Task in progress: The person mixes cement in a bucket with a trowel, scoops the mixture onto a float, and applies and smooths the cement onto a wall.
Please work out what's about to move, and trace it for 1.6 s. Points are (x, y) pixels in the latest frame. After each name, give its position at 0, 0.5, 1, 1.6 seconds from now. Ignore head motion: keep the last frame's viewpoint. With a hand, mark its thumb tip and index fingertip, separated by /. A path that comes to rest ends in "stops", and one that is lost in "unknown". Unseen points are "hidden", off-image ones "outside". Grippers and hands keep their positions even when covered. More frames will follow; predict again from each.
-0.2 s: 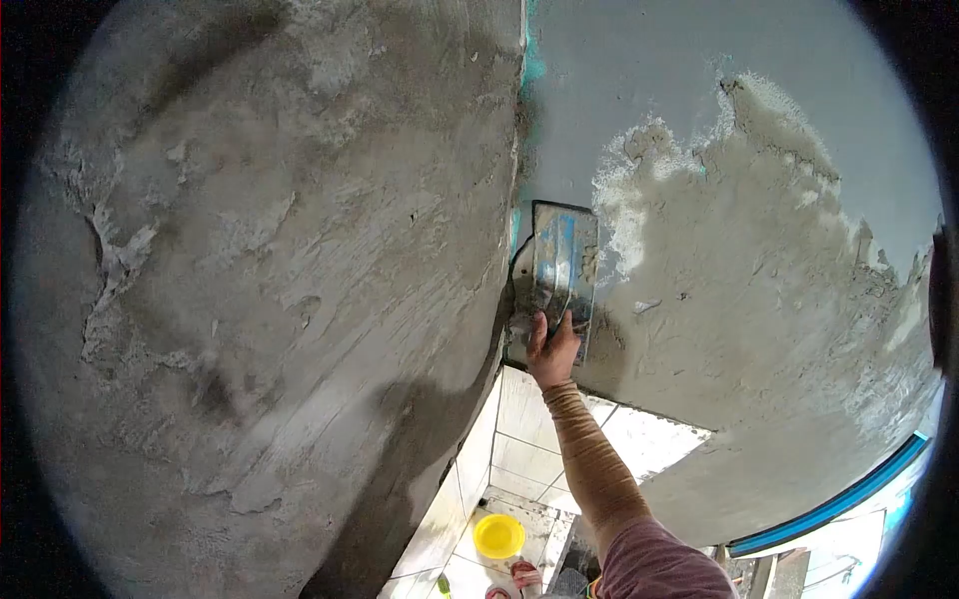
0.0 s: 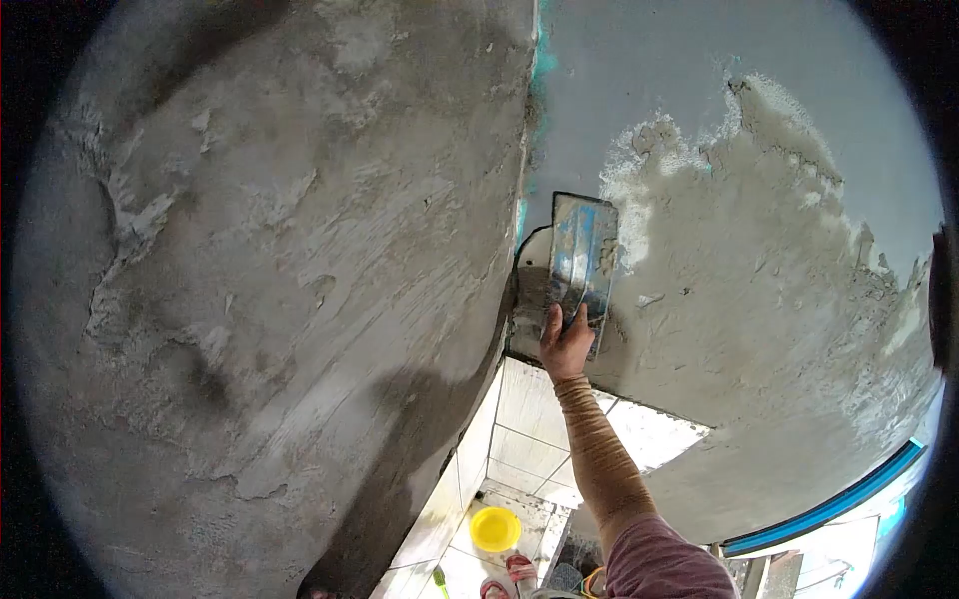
blue plastering float: (581, 271) (641, 260) (593, 273) (631, 270)
left hand: outside outside/(341, 595) outside/(336, 593) outside/(330, 591)
right hand: (554, 308)/(578, 303) (619, 296)/(638, 295) (569, 322)/(583, 314) (614, 305)/(637, 293)

